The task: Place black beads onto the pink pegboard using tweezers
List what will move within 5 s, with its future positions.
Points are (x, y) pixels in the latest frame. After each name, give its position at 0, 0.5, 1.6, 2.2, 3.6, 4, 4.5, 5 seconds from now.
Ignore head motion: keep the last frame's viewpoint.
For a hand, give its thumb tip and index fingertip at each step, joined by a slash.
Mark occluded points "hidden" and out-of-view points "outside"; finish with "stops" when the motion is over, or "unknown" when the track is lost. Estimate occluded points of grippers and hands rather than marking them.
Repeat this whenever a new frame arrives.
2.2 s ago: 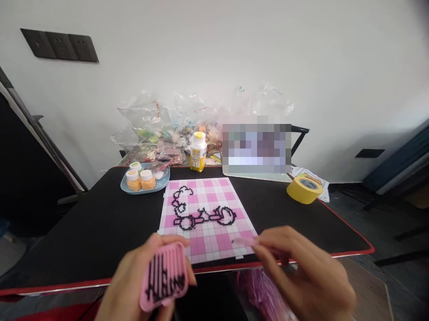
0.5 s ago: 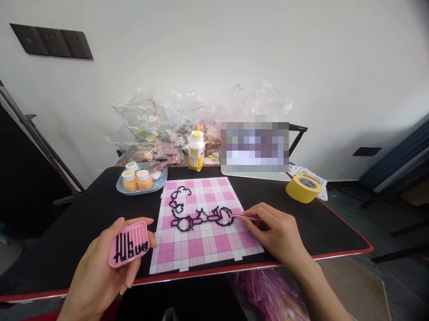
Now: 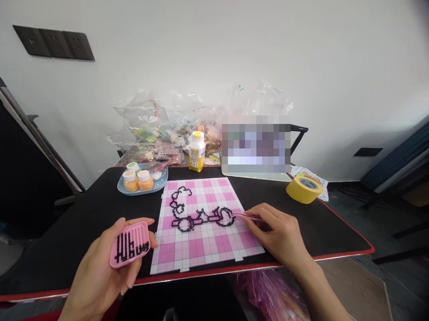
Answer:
pink tray of black beads: (130, 244) (176, 280) (172, 275) (134, 234) (131, 239) stops
pink tweezers: (247, 217) (212, 279) (230, 255) (248, 212) (247, 217) stops
left hand: (139, 216)/(152, 223) (167, 244)/(182, 246) (171, 236)/(185, 241) (137, 211)/(151, 215) (136, 214)/(148, 218) stops
right hand: (245, 215)/(246, 218) (221, 273)/(219, 273) (235, 250)/(234, 254) (243, 210)/(243, 215) (243, 213)/(245, 218) stops

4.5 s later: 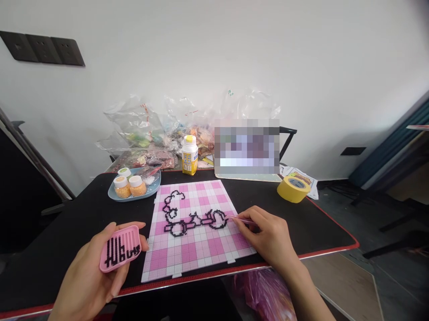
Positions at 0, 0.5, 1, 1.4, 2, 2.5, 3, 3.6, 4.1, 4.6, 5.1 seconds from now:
pink tray of black beads: (121, 248) (121, 248) (120, 248) (120, 248) (121, 248) (149, 269) (173, 277) (174, 279) (163, 273) (119, 246) (118, 248)
pink tweezers: (240, 220) (240, 221) (240, 220) (239, 220) (240, 220) (237, 231) (205, 277) (205, 277) (230, 249) (242, 218) (242, 216)
left hand: (123, 222)/(138, 227) (124, 223)/(139, 227) (126, 221)/(139, 226) (124, 222)/(139, 228) (126, 222)/(140, 226) (151, 231)/(168, 241) (175, 243)/(187, 248) (172, 244)/(184, 248) (165, 234)/(179, 246) (123, 221)/(137, 224) (121, 221)/(135, 226)
right hand: (235, 217)/(238, 222) (235, 218)/(238, 222) (235, 218)/(238, 223) (234, 218)/(237, 223) (234, 219)/(236, 223) (234, 229)/(235, 234) (207, 273)/(211, 274) (204, 273)/(210, 275) (231, 243)/(234, 249) (238, 216)/(240, 223) (239, 214)/(241, 221)

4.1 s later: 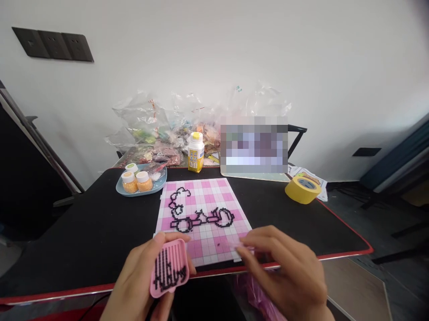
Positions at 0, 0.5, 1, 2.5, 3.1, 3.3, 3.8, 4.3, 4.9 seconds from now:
pink tray of black beads: (170, 267) (127, 238) (125, 240) stops
pink tweezers: (238, 247) (248, 217) stops
left hand: (172, 229)/(185, 241) (130, 214)/(144, 218) stops
right hand: (239, 241)/(241, 247) (244, 214)/(246, 222) (245, 212)/(247, 219) (244, 214)/(245, 220) (245, 216)/(245, 222) (245, 216)/(245, 222) (245, 216)/(247, 222) (241, 213)/(244, 218) (242, 212)/(244, 217)

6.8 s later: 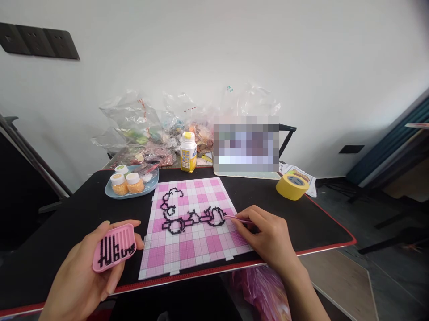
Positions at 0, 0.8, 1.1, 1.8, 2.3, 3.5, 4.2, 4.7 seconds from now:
pink tray of black beads: (114, 248) hidden hidden (179, 275) (136, 250) (119, 246) stops
pink tweezers: (239, 219) (212, 267) (208, 274) (206, 274) (239, 220) stops
right hand: (234, 218)/(235, 222) (216, 263)/(218, 265) (211, 270)/(216, 272) (207, 269)/(213, 271) (234, 218)/(235, 226) (231, 219)/(233, 226) (233, 218)/(237, 225) (233, 218)/(236, 224)

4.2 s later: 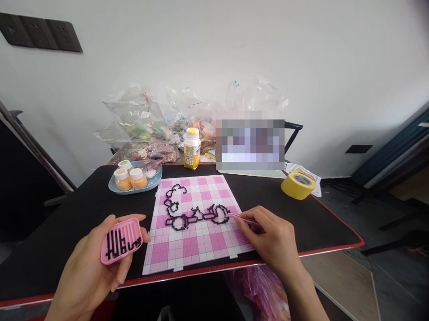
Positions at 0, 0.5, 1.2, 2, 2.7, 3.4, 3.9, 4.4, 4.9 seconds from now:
pink tray of black beads: (121, 241) (121, 240) (121, 241) (148, 256) (170, 269) (156, 262) (115, 235) (113, 239) (113, 239)
pink tweezers: (242, 218) (242, 218) (242, 219) (212, 254) (194, 270) (220, 237) (242, 214) (243, 216) (244, 220)
left hand: (126, 214)/(140, 217) (125, 215)/(139, 218) (126, 214)/(140, 217) (153, 218)/(169, 228) (171, 231)/(185, 240) (161, 224)/(176, 233) (117, 212)/(133, 215) (115, 217)/(130, 218) (116, 216)/(131, 217)
right hand: (237, 215)/(241, 222) (237, 216)/(240, 221) (237, 216)/(240, 222) (217, 252)/(214, 252) (197, 267)/(198, 268) (223, 235)/(221, 241) (236, 212)/(236, 218) (237, 215)/(240, 221) (237, 217)/(241, 224)

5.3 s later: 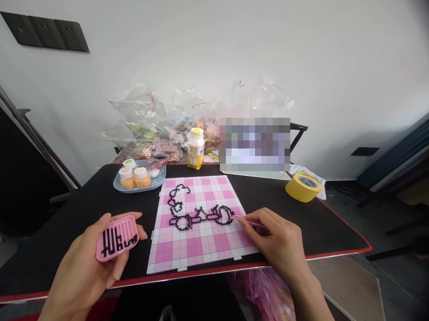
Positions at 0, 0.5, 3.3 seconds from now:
pink tray of black beads: (118, 238) (118, 238) (172, 272)
pink tweezers: (248, 221) (248, 221) (224, 258)
left hand: (121, 214)/(134, 215) (122, 215)/(135, 216) (169, 233)/(186, 239)
right hand: (241, 217)/(245, 225) (241, 218)/(244, 224) (227, 252)/(231, 260)

